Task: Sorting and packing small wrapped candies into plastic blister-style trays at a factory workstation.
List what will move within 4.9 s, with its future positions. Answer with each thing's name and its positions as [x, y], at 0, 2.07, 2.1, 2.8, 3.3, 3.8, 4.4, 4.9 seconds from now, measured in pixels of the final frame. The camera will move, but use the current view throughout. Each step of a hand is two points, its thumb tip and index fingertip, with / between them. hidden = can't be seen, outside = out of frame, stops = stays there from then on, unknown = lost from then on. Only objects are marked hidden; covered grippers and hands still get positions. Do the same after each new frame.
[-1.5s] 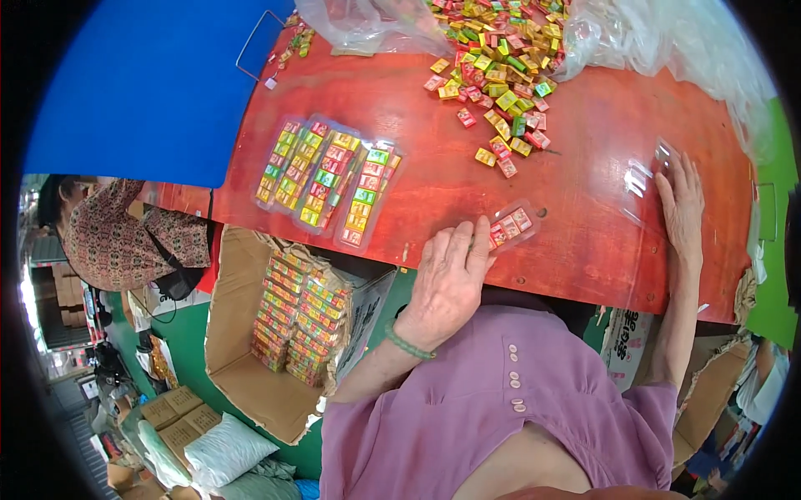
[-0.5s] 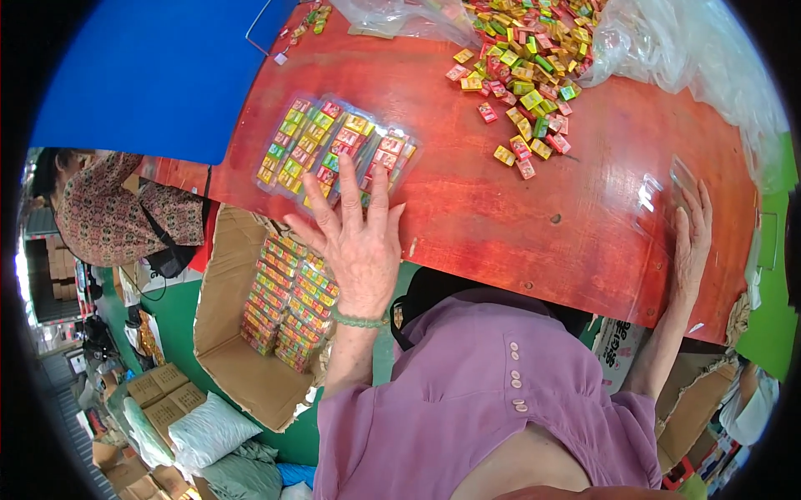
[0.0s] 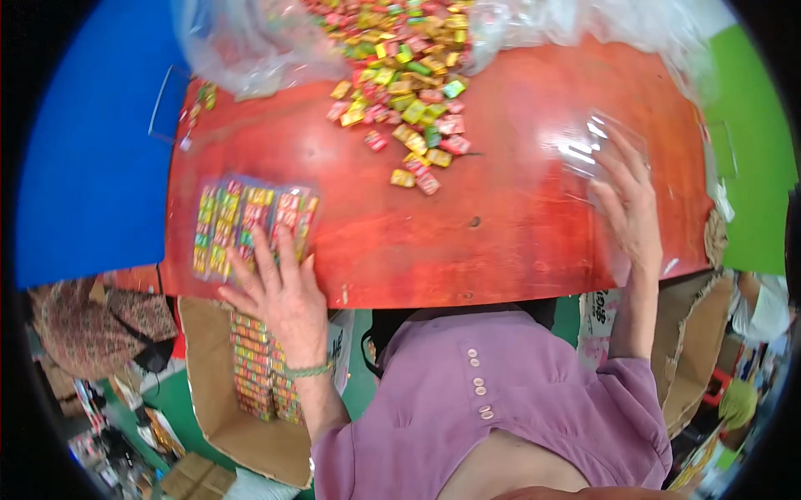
clear tray of wrapped candies: [287, 219] [282, 244] stops
row of red and yellow candies: hidden [429, 207] [429, 207] [450, 203] [447, 209] [437, 217] [428, 230] [436, 218]
left hand: [307, 260]/[280, 227] [405, 200]/[397, 176] [406, 201]/[398, 175] [407, 214]/[416, 184] [421, 219]/[427, 193] [395, 224]/[400, 196] [401, 225]/[414, 197] [404, 226]/[416, 200]
right hand: [599, 178]/[594, 151] [479, 187]/[463, 153] [475, 186]/[457, 152] [473, 218]/[473, 192] [469, 213]/[472, 191] [460, 215]/[462, 193] [427, 247]/[447, 212] [449, 229]/[451, 206]

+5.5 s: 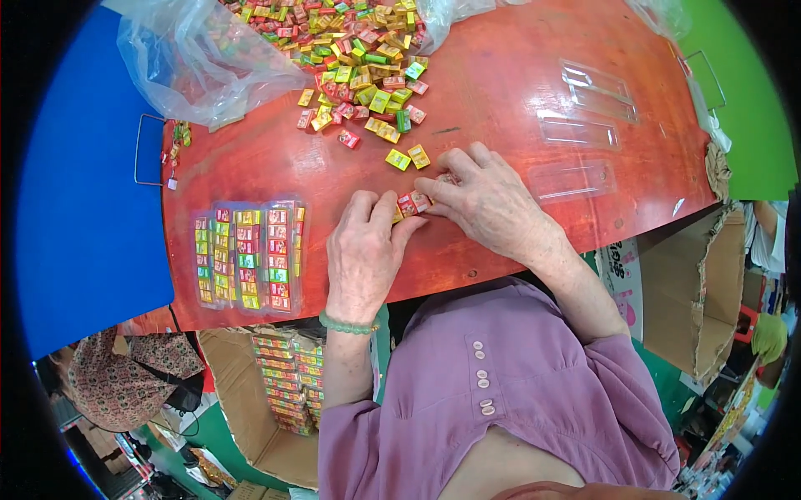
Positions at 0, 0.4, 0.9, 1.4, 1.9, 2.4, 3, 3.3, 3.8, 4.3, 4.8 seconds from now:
row of red and yellow candies: [417, 201] [423, 199] [429, 196] [437, 192] [426, 200] [399, 214] [437, 192] [433, 196] [417, 203] [465, 207] [556, 183]
gold wrapped candy: [418, 156] [418, 156] [433, 150] [471, 171] hidden hidden [475, 174] hidden hidden hidden hidden
yellow wrapped candy: [398, 160] [398, 160] [398, 160] [398, 160] [397, 156] [404, 200] [406, 215] [411, 208] [404, 210] [459, 214] [550, 187]
left hand: [413, 221]/[389, 196] [412, 226]/[393, 195] [408, 224]/[396, 190] [406, 224]/[396, 195] [414, 221]/[397, 196] [392, 231]/[380, 210] [410, 233]/[388, 195] [409, 223]/[403, 188] [402, 230]/[398, 193] [457, 219]/[454, 193] [550, 198]/[548, 173]
right hand: [434, 210]/[425, 187] [451, 186]/[438, 150] [442, 157]/[428, 135] [478, 177]/[464, 154] [397, 165]/[396, 143] [403, 208]/[404, 198] [467, 212]/[450, 158] [451, 209]/[439, 175] [436, 208]/[440, 185] [492, 217]/[507, 196] [572, 193]/[574, 167]

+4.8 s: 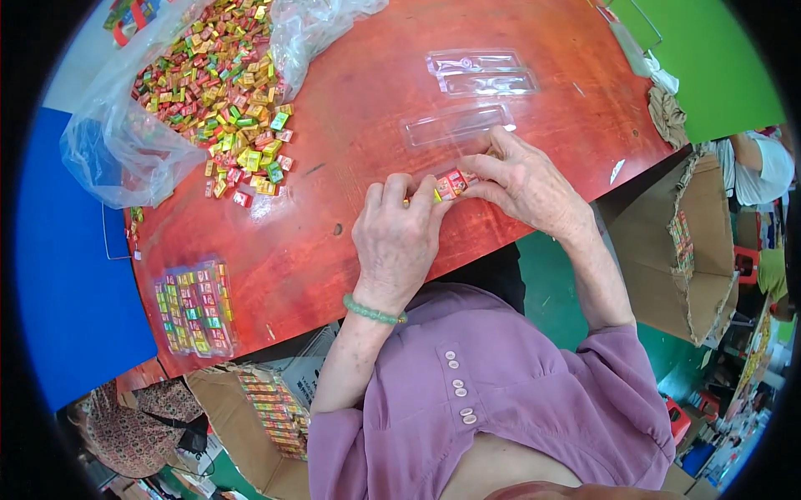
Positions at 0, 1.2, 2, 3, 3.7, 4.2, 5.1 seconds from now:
clear plastic blister tray: [461, 182] [455, 180] [385, 236] [261, 268] [264, 282] stops
row of red and yellow candies: [451, 185] [450, 183] [391, 233] [265, 263] [264, 282] stops
yellow wrapped candy: [434, 194] [429, 187] [367, 245] hidden [265, 308] stops
green wrapped candy: hidden hidden hidden [284, 170] [331, 211] [329, 219] [329, 219]
gold wrapped candy: hidden hidden hidden hidden [322, 208] [322, 208] [352, 245]
left hand: [442, 204]/[431, 179] [401, 225]/[410, 188] [345, 276]/[319, 237] [272, 290]/[252, 271] [317, 245]/[306, 222] [326, 231]/[311, 207] [355, 262]/[340, 243]

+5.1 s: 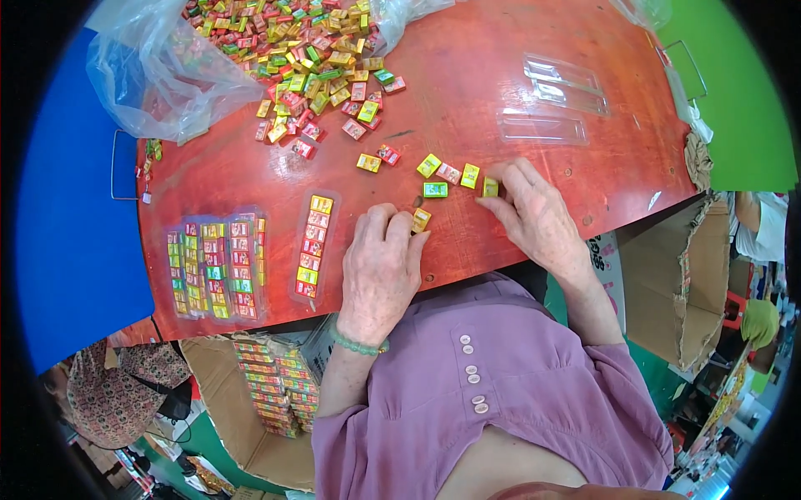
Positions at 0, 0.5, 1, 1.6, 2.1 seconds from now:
pink wrapped candy: [448, 172] [448, 172] [448, 172] [445, 194] [448, 198]
yellow wrapped candy: [469, 176] [473, 184] [465, 172] [463, 190] [463, 198]
left hand: [418, 238]/[408, 216] [410, 242]/[406, 204] [428, 240]/[430, 211] [429, 213]/[414, 183] [431, 221]/[422, 189]
right hand: [487, 205]/[487, 180] [478, 193]/[475, 167] [470, 184]/[452, 153] [455, 207]/[450, 179] [455, 214]/[447, 184]

